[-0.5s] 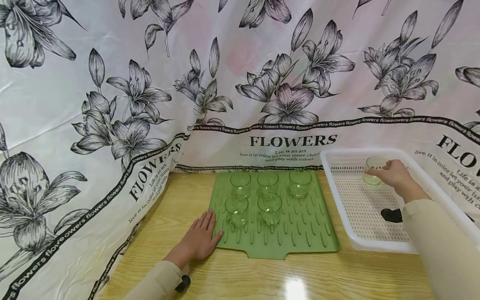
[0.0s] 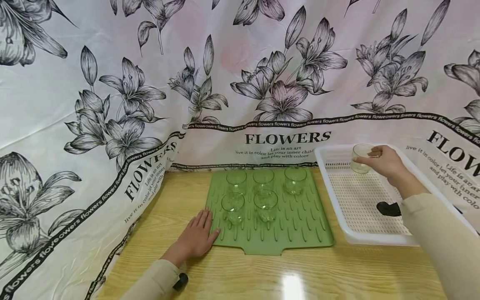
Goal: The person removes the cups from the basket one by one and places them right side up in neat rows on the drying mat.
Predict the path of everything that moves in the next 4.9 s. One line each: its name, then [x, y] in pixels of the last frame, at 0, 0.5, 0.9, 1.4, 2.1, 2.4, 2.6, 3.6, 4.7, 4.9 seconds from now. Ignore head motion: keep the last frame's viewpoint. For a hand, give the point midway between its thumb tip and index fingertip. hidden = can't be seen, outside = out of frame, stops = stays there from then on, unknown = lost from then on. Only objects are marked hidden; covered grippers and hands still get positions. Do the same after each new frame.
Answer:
clear green-tinted glass cup: [362, 159] [365, 158] [366, 158] [363, 163] [357, 170] [352, 174] [348, 176] [325, 189] [298, 202] [299, 203]
right hand: [367, 152] [368, 151] [369, 150] [364, 157] [358, 165] [353, 168] [349, 170] [325, 182] [299, 195] [300, 196]

